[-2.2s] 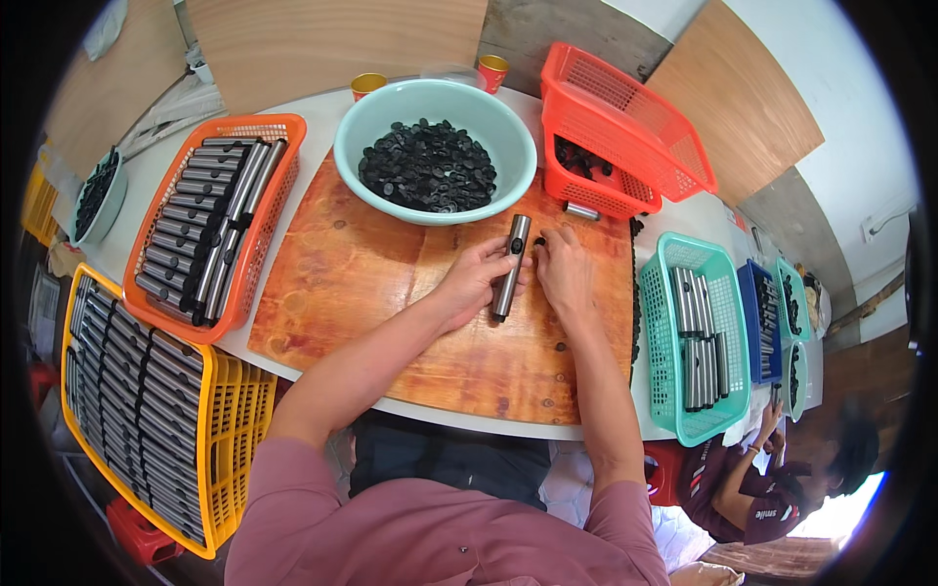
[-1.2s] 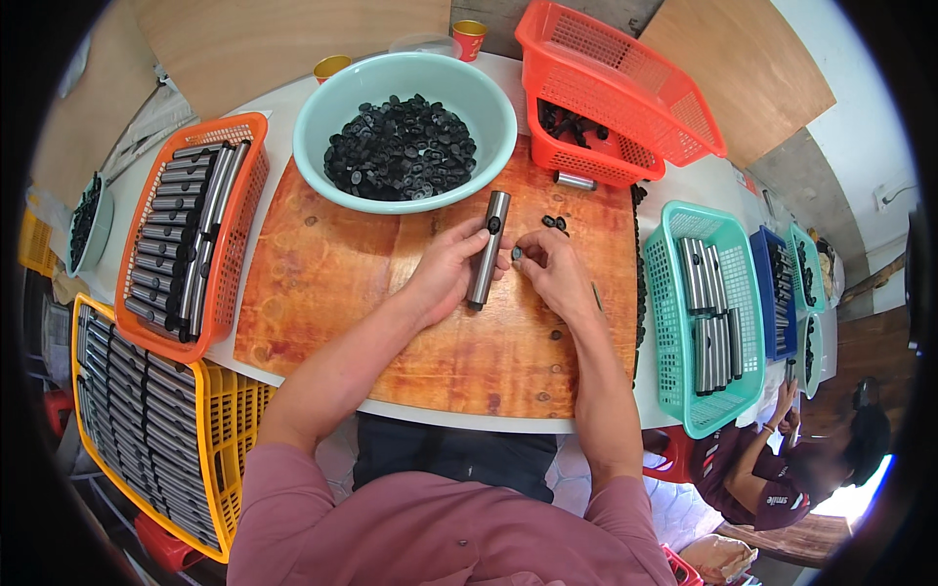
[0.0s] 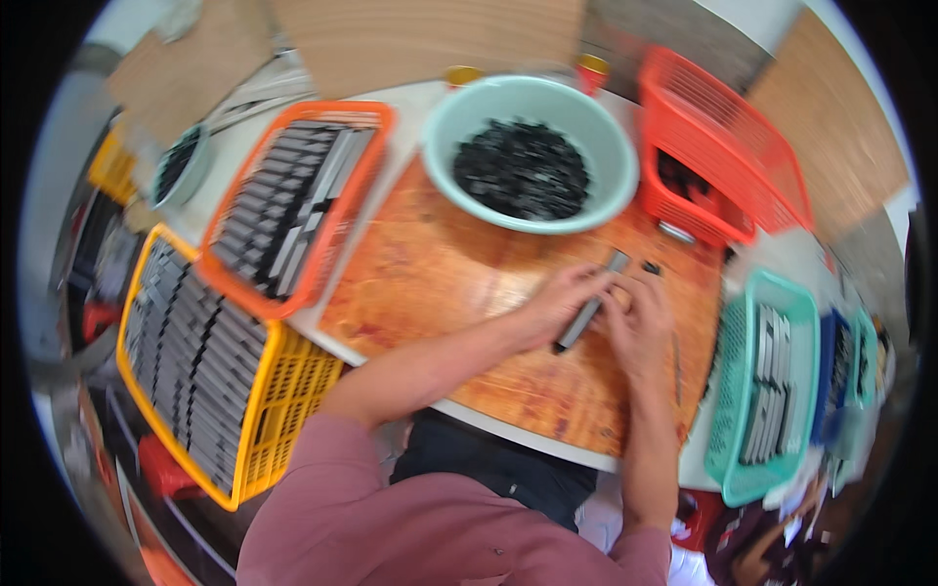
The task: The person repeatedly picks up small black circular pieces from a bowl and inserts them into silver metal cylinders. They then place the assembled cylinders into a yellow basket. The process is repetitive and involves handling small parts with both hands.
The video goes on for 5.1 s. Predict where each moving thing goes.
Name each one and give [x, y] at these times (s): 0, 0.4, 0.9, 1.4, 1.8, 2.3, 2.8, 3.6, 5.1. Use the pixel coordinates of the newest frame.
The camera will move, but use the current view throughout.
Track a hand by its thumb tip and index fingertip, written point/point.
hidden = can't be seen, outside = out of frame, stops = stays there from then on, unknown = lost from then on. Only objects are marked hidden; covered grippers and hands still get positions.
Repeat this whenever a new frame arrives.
silver metal cylinder: [591, 303] [592, 321] [595, 322] [607, 314] [606, 303] [610, 315] [611, 322] [596, 319] [288, 243]
left hand: [606, 271]/[614, 279] [618, 287]/[615, 315] [625, 290]/[616, 323] [630, 304]/[629, 318] [610, 312]/[617, 296] [592, 323]/[607, 302] [589, 326]/[602, 305] [594, 330]/[597, 309] [302, 238]/[300, 212]
right hand: [609, 294]/[617, 278] [628, 289]/[633, 271] [635, 290]/[641, 271] [651, 288]/[660, 266] [637, 288]/[634, 277] [621, 313]/[619, 295] [618, 325]/[618, 306] [612, 268]/[619, 271] [633, 267]/[633, 282]

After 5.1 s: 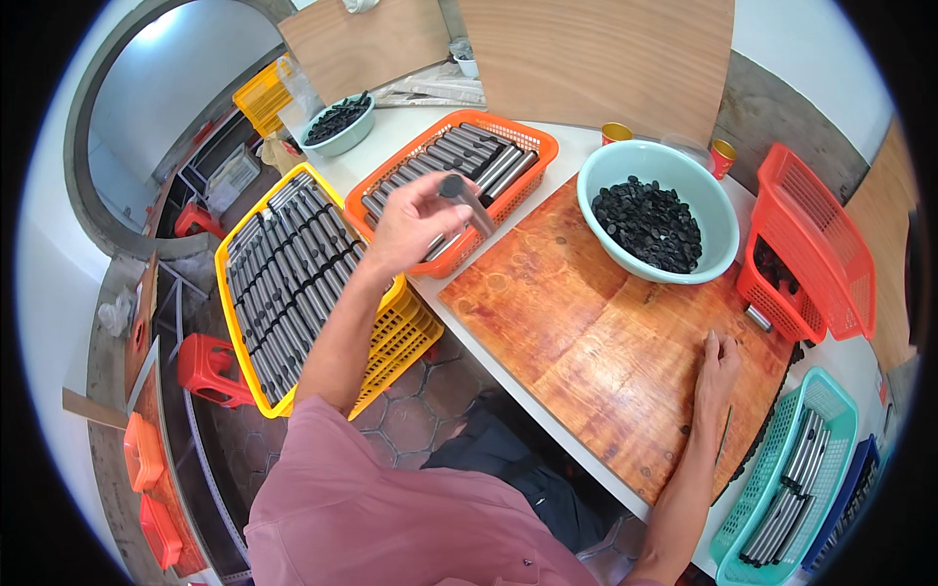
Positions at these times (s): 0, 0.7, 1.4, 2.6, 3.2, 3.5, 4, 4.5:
silver metal cylinder: [469, 205] [446, 218] [431, 226] hidden [439, 223] stops
left hand: [468, 211]/[471, 191] [423, 235]/[438, 230] [427, 219]/[424, 203] [484, 233]/[486, 222] [728, 553]/[646, 576] [706, 364]/[713, 365] [700, 312]/[695, 320] [706, 317]/[699, 326]
right hand: [713, 335]/[710, 350] [710, 337]/[709, 351] [708, 336]/[710, 351] [708, 337]/[709, 351] [705, 334]/[707, 344] [700, 332]/[702, 337] [741, 338]/[745, 340] [805, 453]/[807, 452]

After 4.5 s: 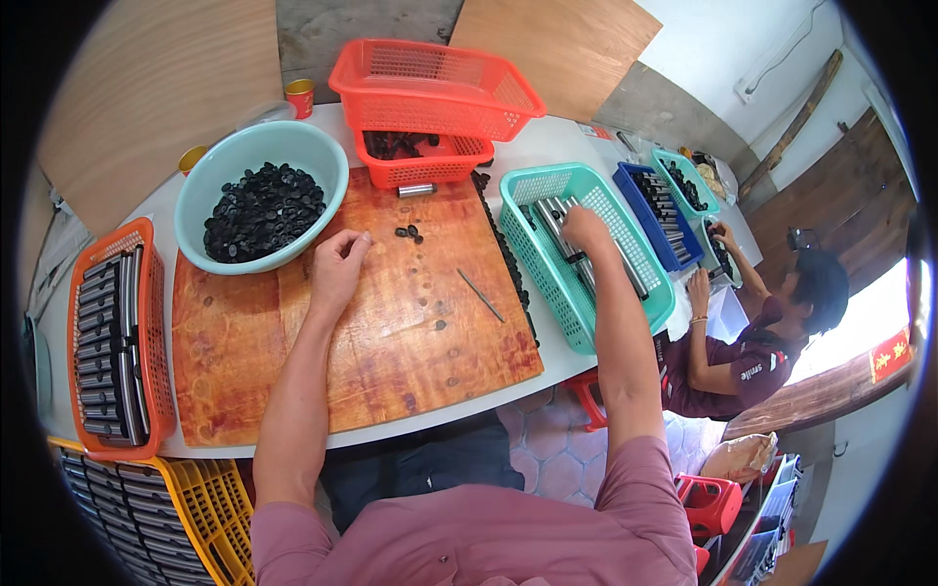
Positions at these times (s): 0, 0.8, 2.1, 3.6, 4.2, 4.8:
silver metal cylinder: hidden [541, 222] [383, 259] [370, 263] [369, 263] [380, 268]
left hand: [367, 235]/[370, 246] [370, 237]/[372, 246] [375, 247]/[387, 232] [360, 243]/[370, 230] [360, 243]/[369, 233] [370, 247]/[381, 237]
right hand: [568, 227]/[568, 224] [538, 236]/[549, 244] [389, 387]/[367, 369] [398, 240]/[398, 233] [399, 248]/[399, 244] [487, 287]/[492, 285]

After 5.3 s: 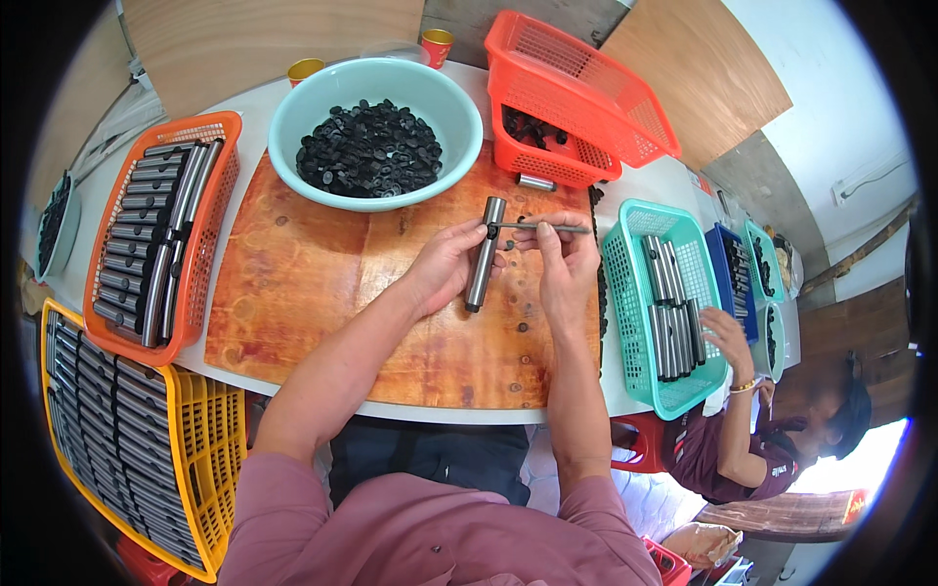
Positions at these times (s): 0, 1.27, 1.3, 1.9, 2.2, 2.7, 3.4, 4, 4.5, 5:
silver metal cylinder: [485, 253] [493, 253] [493, 253] [489, 248] [470, 239] [474, 245] [478, 253] [479, 256] [475, 275] [467, 279]
thin metal rod tool: [542, 227] [539, 243] [539, 243] [547, 244] [574, 247] hidden hidden hidden hidden [569, 284]
small black oval piece: [509, 245] [509, 245] [509, 245] [509, 245] [509, 245] [509, 245] [499, 231] [492, 234] hidden hidden
left hand: [483, 225]/[498, 224] [500, 226]/[518, 229] [500, 226]/[517, 229] [493, 219]/[509, 230] [463, 208]/[481, 212] [467, 214]/[488, 213] [475, 223]/[493, 223] [483, 226]/[501, 224] [487, 238]/[499, 257] [485, 239]/[490, 267]
right hand: [542, 226]/[545, 220] [552, 241]/[539, 235] [552, 240]/[539, 235] [563, 239]/[549, 233] [568, 255]/[579, 253] [545, 249]/[557, 250] [503, 243]/[510, 225] [498, 246]/[502, 227] [503, 234]/[503, 219] [496, 238]/[498, 222]

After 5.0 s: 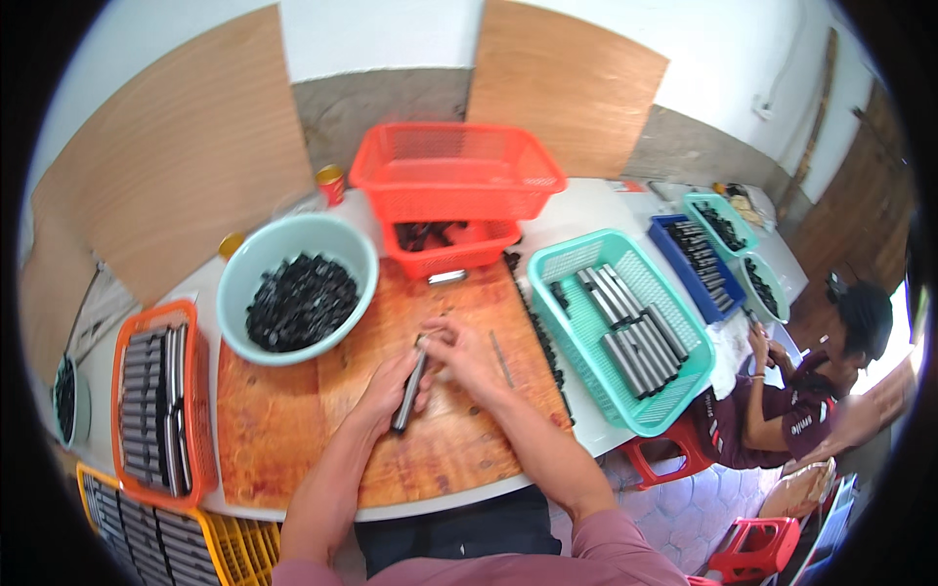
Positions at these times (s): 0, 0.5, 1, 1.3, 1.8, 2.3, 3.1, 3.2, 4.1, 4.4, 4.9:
silver metal cylinder: [412, 385] [412, 371] [412, 367] [401, 366] [390, 378] [412, 372] [407, 385] [407, 386] [418, 379] [356, 421] [146, 426]
left hand: [413, 347]/[429, 368] [411, 348]/[428, 358] [417, 354]/[427, 358] [400, 378]/[401, 362] [389, 394]/[386, 383] [406, 388]/[399, 381] [410, 396]/[403, 379] [411, 396]/[403, 381] [419, 394]/[404, 381] [364, 439]/[343, 414] [138, 436]/[144, 424]
right hand: [422, 343]/[424, 326] [424, 331]/[426, 308] [430, 330]/[429, 307] [416, 345]/[409, 338] [413, 364]/[401, 352] [438, 363]/[424, 350] [388, 335]/[400, 335] [391, 335]/[402, 334] [416, 312]/[421, 327] [420, 307]/[421, 328] [409, 318]/[419, 333]

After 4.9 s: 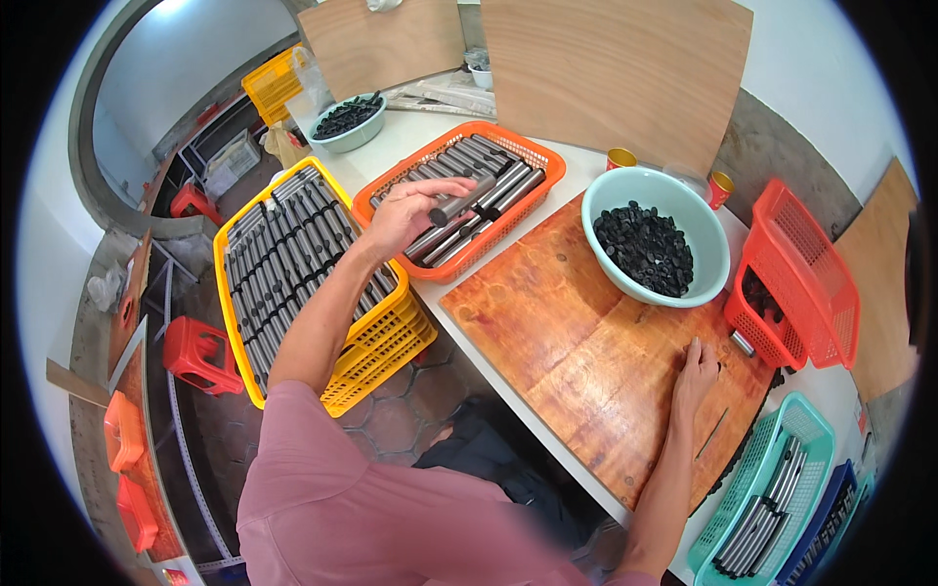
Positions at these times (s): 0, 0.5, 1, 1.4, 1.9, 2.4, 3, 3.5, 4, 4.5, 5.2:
silver metal cylinder: [463, 199] [465, 223] [466, 231] [451, 227] [449, 226] hidden hidden hidden hidden hidden hidden
silver metal cylinder: hidden hidden hidden hidden hidden hidden hidden [747, 525] [750, 541] [688, 386] [667, 369]
left hand: [445, 196]/[463, 196] [451, 242]/[472, 224] [459, 245]/[457, 232] [446, 243]/[444, 227] [445, 243]/[438, 229] [517, 289]/[519, 283] [674, 353]/[673, 354] [672, 351]/[673, 351] [676, 360]/[680, 358] [688, 375]/[703, 363] [679, 354]/[688, 358]
right hand: [698, 341]/[689, 357] [697, 344]/[691, 362] [697, 345]/[691, 363] [697, 346]/[692, 364] [696, 345]/[692, 361] [683, 341]/[682, 348] [773, 473]/[774, 476] [724, 531]/[728, 533] [758, 522]/[759, 527] [689, 390]/[687, 390] [721, 380]/[727, 377]

